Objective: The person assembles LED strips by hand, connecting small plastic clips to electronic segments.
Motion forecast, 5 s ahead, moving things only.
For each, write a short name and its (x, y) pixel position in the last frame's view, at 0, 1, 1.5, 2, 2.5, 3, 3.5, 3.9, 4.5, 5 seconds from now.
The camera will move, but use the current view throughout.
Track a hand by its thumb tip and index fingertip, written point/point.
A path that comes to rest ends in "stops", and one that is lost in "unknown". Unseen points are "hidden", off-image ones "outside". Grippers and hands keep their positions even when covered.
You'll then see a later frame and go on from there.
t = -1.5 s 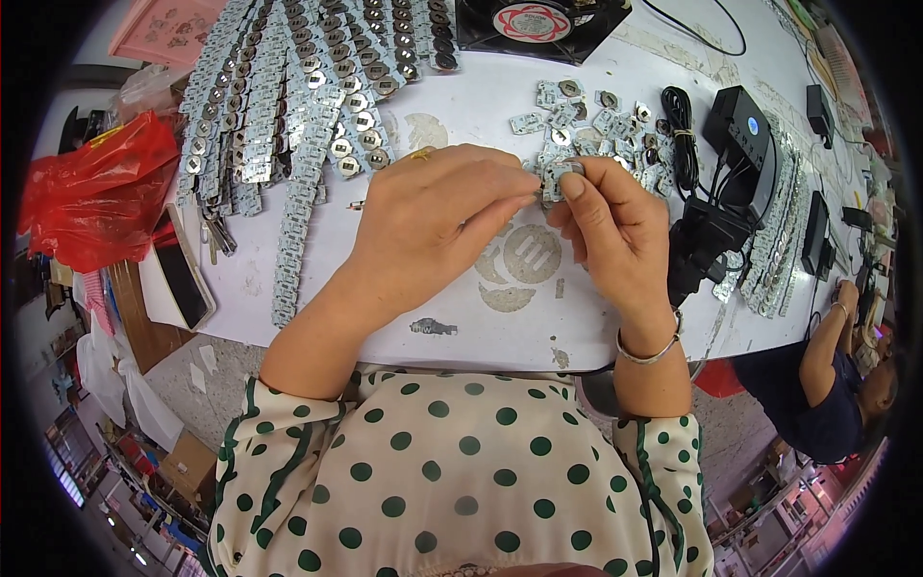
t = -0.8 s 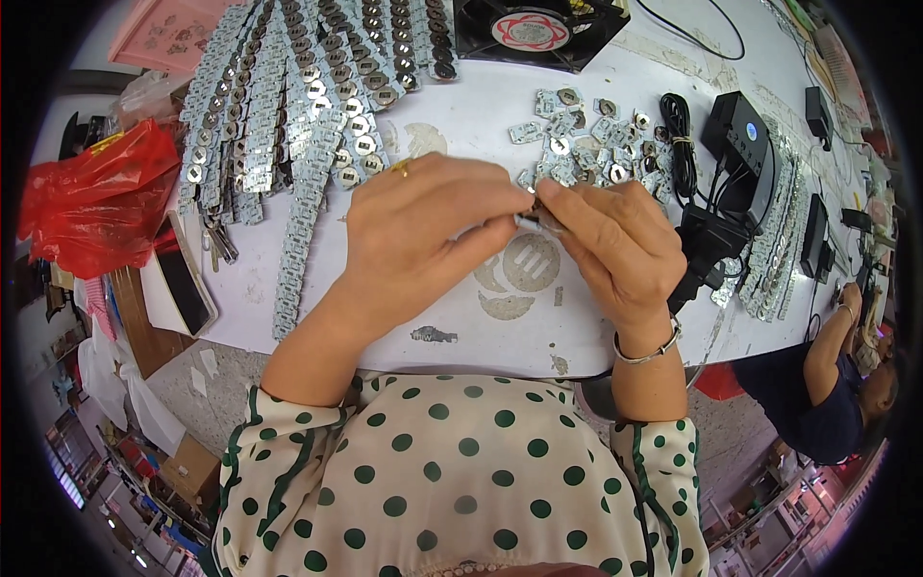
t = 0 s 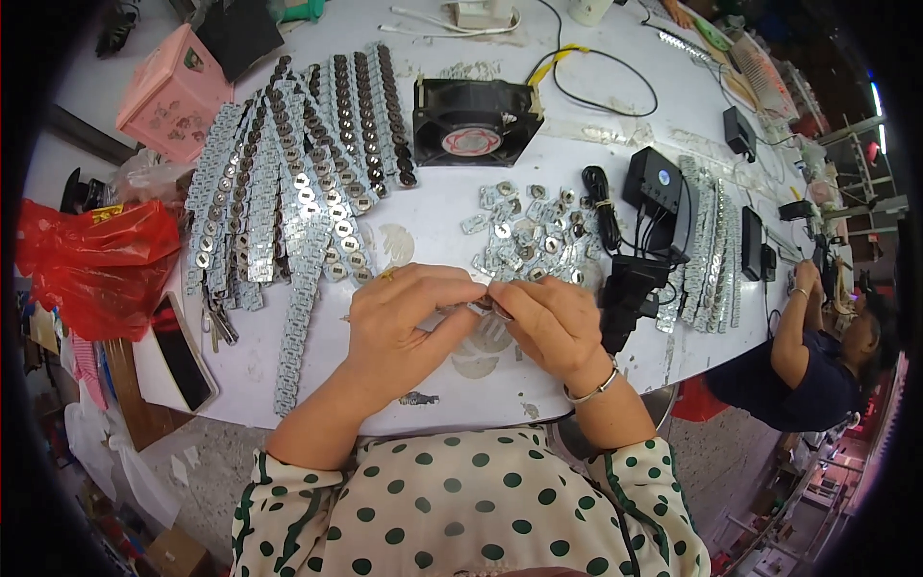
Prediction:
short strip of small pale-blue circuit boards: (480, 304) (430, 287) (425, 286) (409, 267) (434, 280) (425, 259) (415, 268) (413, 278) (451, 275) (479, 268)
small pale-blue circuit board with coin cell: hidden (473, 279) (485, 275) (465, 278) (460, 282) (450, 281) (453, 272) (451, 277) (477, 275) (499, 263)
left hand: (467, 306)/(474, 290) (464, 295)/(459, 279) (444, 296)/(446, 259) (407, 275)/(415, 254) (420, 294)/(430, 272) (419, 276)/(436, 240) (433, 291)/(438, 267) (438, 286)/(435, 270) (461, 287)/(457, 269) (477, 294)/(471, 278)
right hand: (503, 310)/(501, 285) (487, 291)/(478, 282) (491, 285)/(489, 278) (476, 286)/(477, 280) (465, 294)/(463, 283) (458, 295)/(459, 288) (460, 292)/(461, 282) (461, 294)/(452, 276) (484, 290)/(479, 271) (504, 269)/(500, 274)

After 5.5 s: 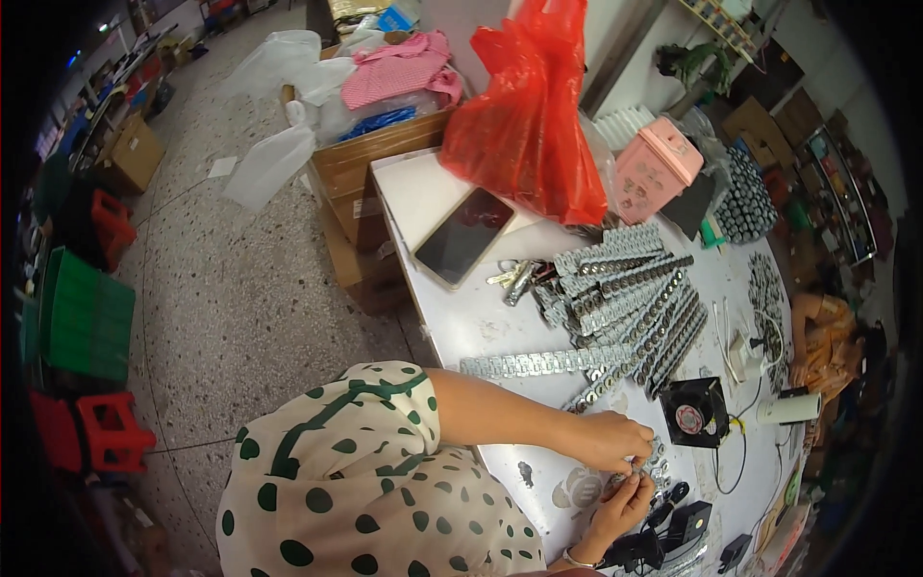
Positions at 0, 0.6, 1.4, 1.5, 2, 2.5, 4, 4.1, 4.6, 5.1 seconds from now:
short strip of small pale-blue circuit boards: (635, 463) (635, 462) (609, 458) (608, 458) (611, 455) (699, 169) hidden hidden hidden hidden
left hand: (625, 471)/(633, 461) (624, 472)/(629, 464) (606, 473)/(612, 463) (600, 473)/(611, 464) (604, 472)/(615, 463) (694, 198)/(711, 180) (673, 131)/(649, 113) (650, 115)/(641, 103) (603, 142)/(603, 138) (591, 133)/(607, 133)
right hand: (639, 476)/(628, 478) (639, 475)/(628, 479) (609, 479)/(617, 477) (607, 480)/(616, 478) (607, 479)/(617, 475) (612, 477)/(623, 477) (633, 496)/(627, 493) (635, 495)/(629, 494) (623, 493)/(624, 492) (617, 489)/(618, 488)

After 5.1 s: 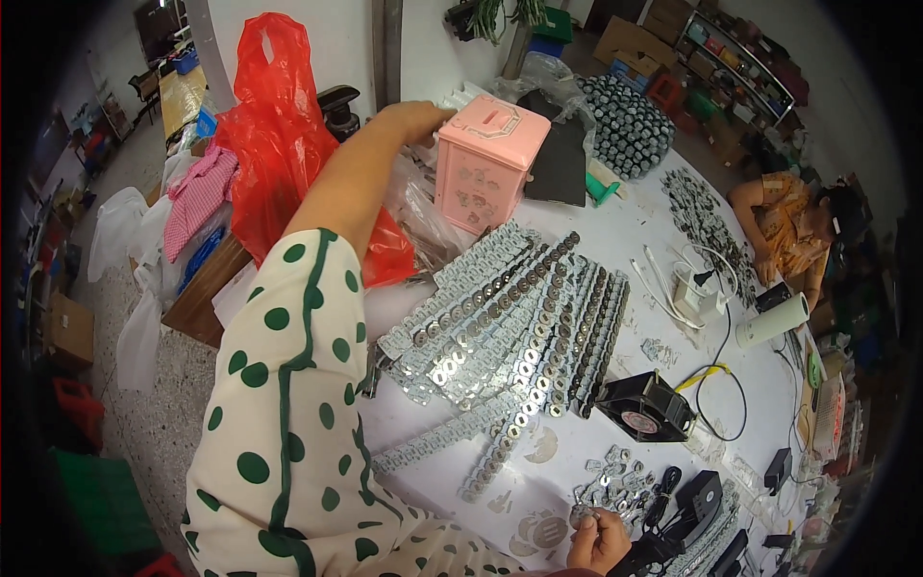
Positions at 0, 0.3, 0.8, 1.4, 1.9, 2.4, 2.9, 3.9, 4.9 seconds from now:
short strip of small pale-blue circuit boards: hidden hidden hidden hidden hidden hidden hidden (547, 521) (561, 499)
white ridged plastic tray: (461, 98) (453, 105) (458, 101) (531, 50) (775, 271) (768, 422) (751, 445) stops
small pale-blue circuit board with coin cell: (581, 515) (579, 517) (580, 515) (582, 525) (731, 544) (774, 450) (758, 452) (784, 455) (581, 508)
left hand: (415, 146)/(437, 134) (414, 162)/(431, 154) (425, 158)/(430, 143) (518, 61)/(495, 54) (716, 312)/(749, 306) (735, 432)/(742, 436) (752, 448)/(765, 445) (551, 524)/(561, 501) (560, 504)/(553, 500)
right hand: (585, 517)/(589, 512) (581, 518)/(586, 513) (580, 516)/(585, 511) (576, 530)/(583, 525) (726, 548)/(725, 542) (777, 455)/(771, 456) (760, 452)/(756, 455) (785, 456)/(776, 454) (581, 514)/(573, 516)

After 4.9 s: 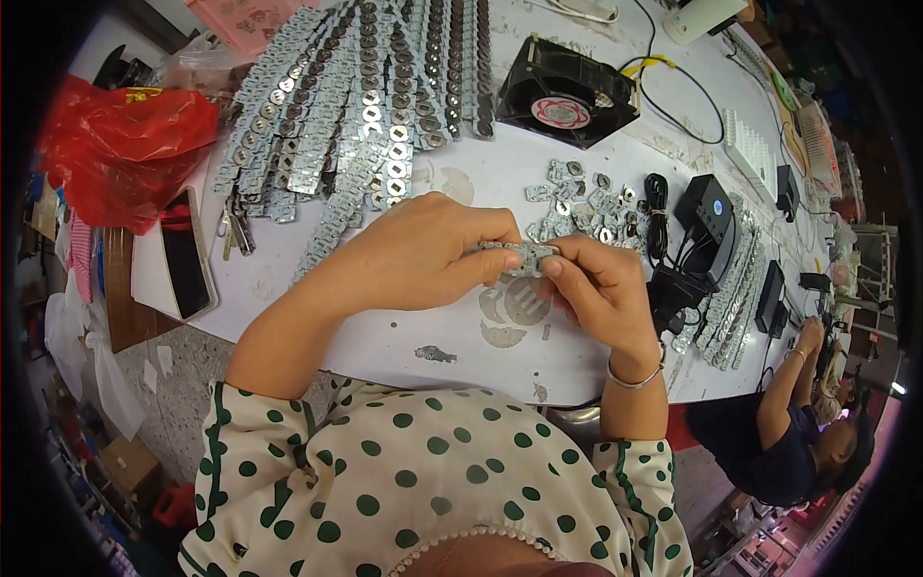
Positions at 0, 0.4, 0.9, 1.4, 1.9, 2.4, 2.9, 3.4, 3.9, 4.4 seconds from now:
short strip of small pale-blue circuit boards: (508, 254) (542, 238) (545, 225) (544, 231) (520, 241) (483, 247) (468, 256) (488, 264) (505, 226) (537, 225)
small pale-blue circuit board with coin cell: (544, 258) (564, 234) (564, 238) (555, 235) hidden hidden hidden hidden hidden hidden
left hand: (507, 260)/(500, 259) (528, 245)/(534, 230) (527, 232)/(536, 217) (523, 239)/(546, 214) (509, 253)/(515, 238) (494, 261)/(494, 247) (469, 278)/(465, 263) (475, 274)/(478, 267) (483, 229)/(499, 221) (514, 231)/(527, 213)
right hand: (546, 266)/(541, 273) (572, 237)/(562, 249) (568, 235)/(566, 255) (561, 240)/(563, 246) (548, 260)/(555, 262) (542, 267)/(548, 268) (524, 271)/(524, 263) (522, 285)/(511, 289) (532, 246)/(540, 251) (553, 241)/(559, 251)

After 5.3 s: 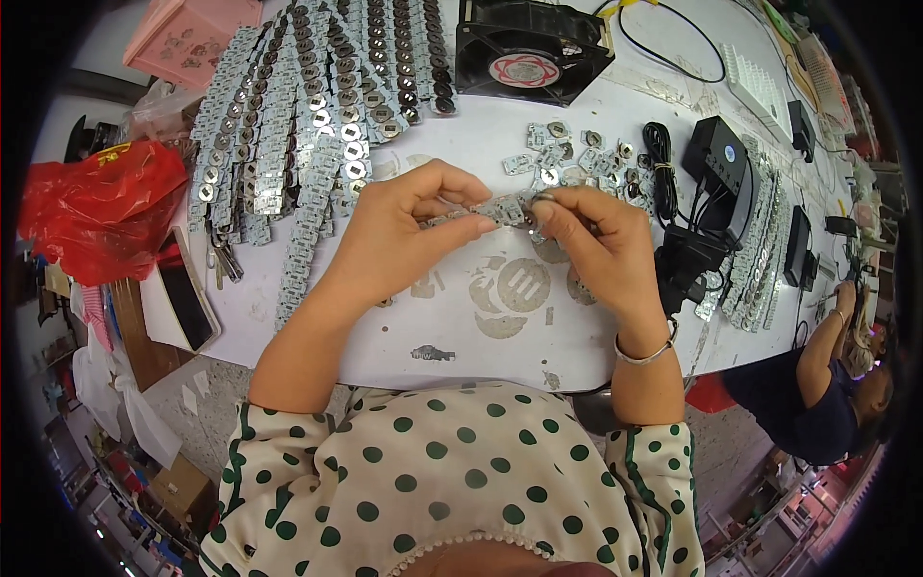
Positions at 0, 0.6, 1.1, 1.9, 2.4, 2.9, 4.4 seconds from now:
short strip of small pale-blue circuit boards: (483, 212) (484, 252) (502, 215) (476, 226) (471, 225) (488, 217) (481, 223)
left hand: (476, 223)/(481, 200) (477, 260)/(481, 238) (490, 226)/(502, 205) (492, 231)/(496, 208) (499, 232)/(500, 212) (496, 225)/(506, 203) (505, 244)/(498, 218)
right hand: (541, 215)/(544, 216) (519, 248)/(515, 263) (537, 212)/(539, 233) (541, 224)/(539, 215) (550, 208)/(546, 233) (547, 205)/(543, 230) (543, 218)/(533, 242)

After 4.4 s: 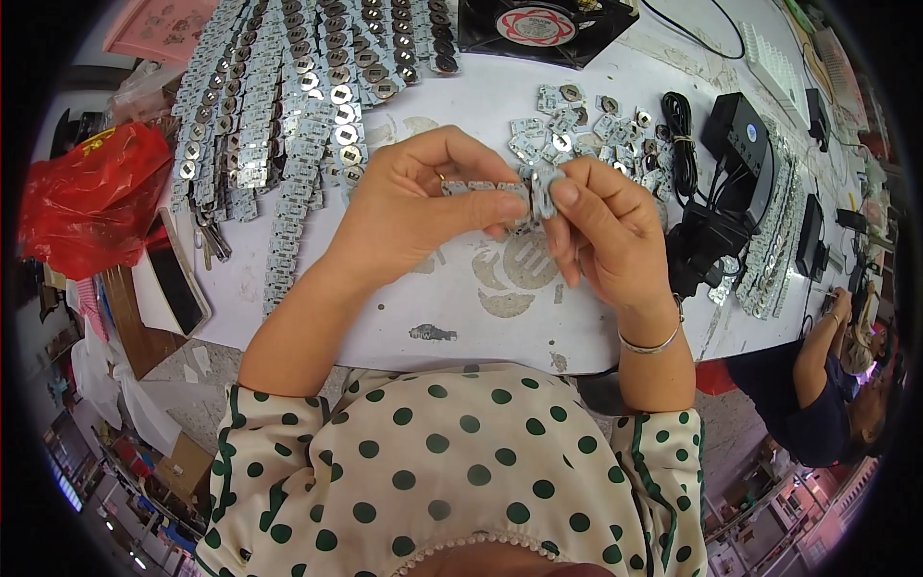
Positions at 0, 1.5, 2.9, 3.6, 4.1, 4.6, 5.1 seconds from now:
short strip of small pale-blue circuit boards: (487, 192) (495, 219) (511, 189) (522, 183) (523, 184) (520, 200) (509, 211)
left hand: (515, 216)/(507, 186) (503, 215)/(496, 191) (498, 189)/(495, 166) (507, 198)/(511, 175) (507, 190)/(517, 170) (511, 201)/(524, 176) (497, 210)/(518, 187)
right hand: (558, 188)/(546, 214) (545, 206)/(546, 235) (554, 198)/(545, 197) (558, 180)/(554, 202) (552, 179)/(551, 203) (551, 212)/(547, 217) (537, 204)/(540, 236)

